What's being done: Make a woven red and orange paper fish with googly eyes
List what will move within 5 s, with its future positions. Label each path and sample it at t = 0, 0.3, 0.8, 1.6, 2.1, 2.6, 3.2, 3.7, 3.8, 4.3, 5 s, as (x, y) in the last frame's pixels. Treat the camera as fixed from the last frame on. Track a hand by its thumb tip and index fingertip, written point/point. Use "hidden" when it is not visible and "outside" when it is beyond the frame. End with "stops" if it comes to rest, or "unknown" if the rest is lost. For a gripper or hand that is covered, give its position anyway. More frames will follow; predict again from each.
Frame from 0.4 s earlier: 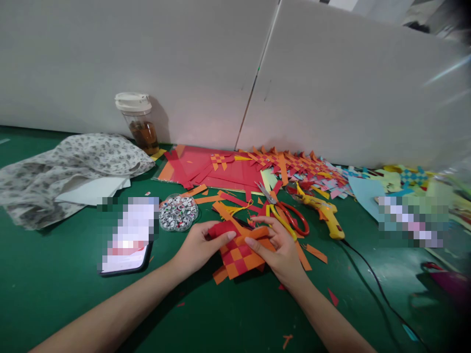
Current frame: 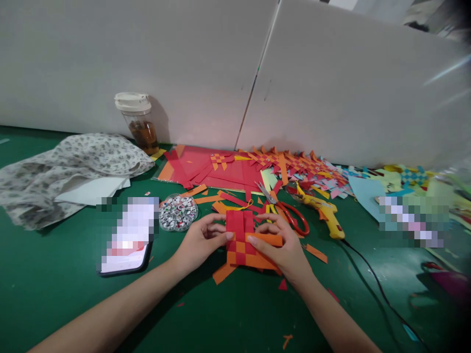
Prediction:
red and orange woven paper piece: (247, 244) (246, 245) (249, 263) (250, 253) (247, 260) (238, 251) (238, 249) (234, 244) (233, 243) (231, 239) (233, 233)
left hand: (234, 234)/(229, 220) (236, 238)/(232, 226) (240, 246)/(239, 233) (241, 256)/(237, 225) (241, 252)/(236, 229) (242, 245)/(234, 225) (237, 232)/(229, 217) (237, 237)/(230, 219) (238, 236)/(230, 217) (237, 239)/(225, 219) (237, 234)/(227, 218)
right hand: (251, 235)/(259, 219) (247, 237)/(254, 220) (248, 246)/(251, 223) (250, 237)/(256, 220) (246, 240)/(254, 220) (241, 247)/(251, 221) (249, 242)/(252, 223) (254, 233)/(259, 217) (248, 241)/(254, 218) stops

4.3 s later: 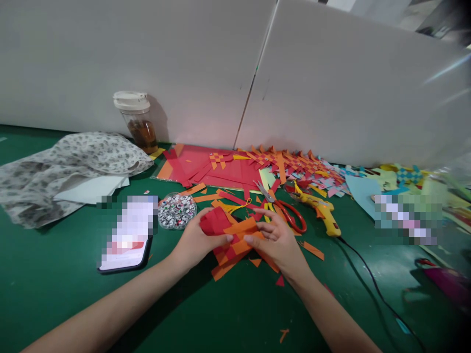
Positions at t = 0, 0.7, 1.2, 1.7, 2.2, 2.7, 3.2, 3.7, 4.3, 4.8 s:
red and orange woven paper piece: (230, 236) (231, 230) (233, 231) (243, 235) (238, 258) stops
left hand: (236, 236)/(223, 217) (236, 231)/(226, 216) (237, 231)/(231, 215) (237, 234)/(229, 221) (237, 253)/(232, 236) (239, 251)/(232, 233) (234, 244)/(229, 230) (233, 245)/(226, 233) (234, 258)/(234, 229) (234, 250)/(227, 248)
right hand: (245, 236)/(254, 213) (245, 236)/(254, 215) (246, 236)/(254, 214) (249, 232)/(255, 212) (245, 237)/(249, 216) (242, 245)/(246, 217) (242, 242)/(247, 217) (241, 242)/(247, 219) (244, 240)/(251, 215) (245, 237)/(253, 213)

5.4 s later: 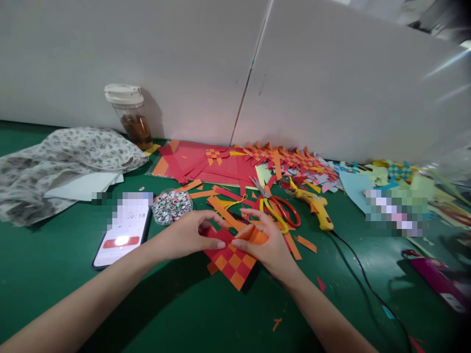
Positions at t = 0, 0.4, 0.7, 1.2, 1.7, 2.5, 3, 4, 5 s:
red and orange woven paper piece: (235, 255) (234, 250) (232, 250) (240, 232) (237, 233) (231, 223) (236, 223) (237, 221) (233, 235)
left hand: (227, 245)/(224, 230) (232, 242)/(229, 242) (230, 239)/(227, 243) (228, 236)/(229, 226) (217, 202)/(235, 229) (227, 221)/(226, 216) (224, 221)/(227, 208) (231, 228)/(228, 200) (226, 221)/(224, 220)
right hand: (234, 241)/(243, 212) (239, 234)/(247, 211) (238, 237)/(245, 212) (253, 228)/(257, 223) (257, 250)/(247, 257) (245, 232)/(252, 210) (247, 225)/(252, 211) (249, 225)/(248, 215) (242, 232)/(238, 218)

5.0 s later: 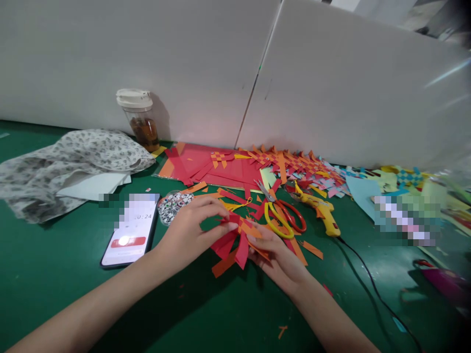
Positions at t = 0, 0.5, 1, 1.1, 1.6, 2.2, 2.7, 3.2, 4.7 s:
red and orange woven paper piece: (238, 238) (235, 234) (233, 236) (234, 236) (235, 234) (236, 232) (234, 230) (238, 230) (235, 270)
left hand: (232, 224)/(230, 223) (231, 226)/(227, 210) (236, 242)/(229, 218) (235, 243)/(229, 219) (234, 242)/(227, 217) (235, 244)/(228, 219) (237, 240)/(234, 223) (239, 237)/(235, 221) (239, 256)/(230, 248)
right hand: (247, 236)/(243, 222) (243, 241)/(249, 218) (241, 242)/(251, 215) (241, 241)/(251, 215) (244, 239)/(253, 213) (245, 238)/(255, 212) (254, 226)/(263, 210) (252, 231)/(262, 210) (242, 243)/(249, 216)

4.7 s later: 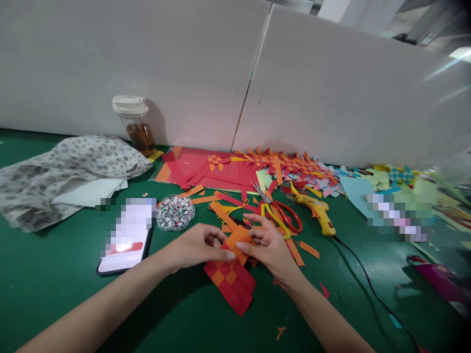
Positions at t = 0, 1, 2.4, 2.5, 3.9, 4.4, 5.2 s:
red and orange woven paper piece: (232, 272) (233, 263) (226, 241) (225, 240) (227, 243) (228, 243) (225, 236)
left hand: (235, 258)/(226, 250) (237, 256)/(235, 258) (228, 229)/(230, 225) (226, 226)/(228, 224) (232, 249)/(229, 224) (232, 246)/(231, 224) (230, 240)/(226, 221)

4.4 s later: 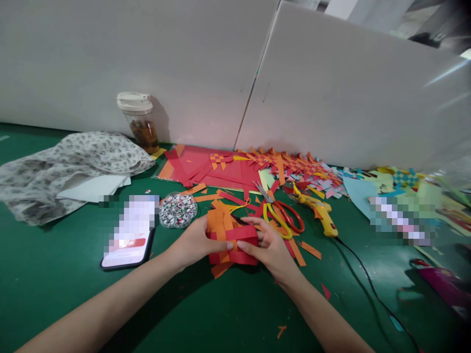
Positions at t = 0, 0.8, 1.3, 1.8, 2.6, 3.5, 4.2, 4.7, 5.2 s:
red and orange woven paper piece: (230, 241) (227, 234) (226, 231) (230, 239) (208, 204) (231, 250) stops
long orange paper strip: (223, 268) (223, 268) (223, 268) (223, 268) (230, 260) (250, 234) stops
left hand: (235, 245)/(234, 223) (233, 238)/(229, 220) (233, 235)/(227, 215) (234, 232)/(233, 224) (207, 192)/(205, 194) (227, 229)/(225, 226) (215, 245)/(220, 253) (219, 246)/(223, 224) (220, 246)/(225, 223)
right hand: (240, 243)/(243, 221) (237, 250)/(245, 220) (242, 238)/(249, 219) (246, 232)/(248, 221) (245, 253)/(236, 240) (242, 240)/(246, 225) (245, 238)/(241, 228) (310, 211)/(326, 207) (321, 208)/(335, 208)

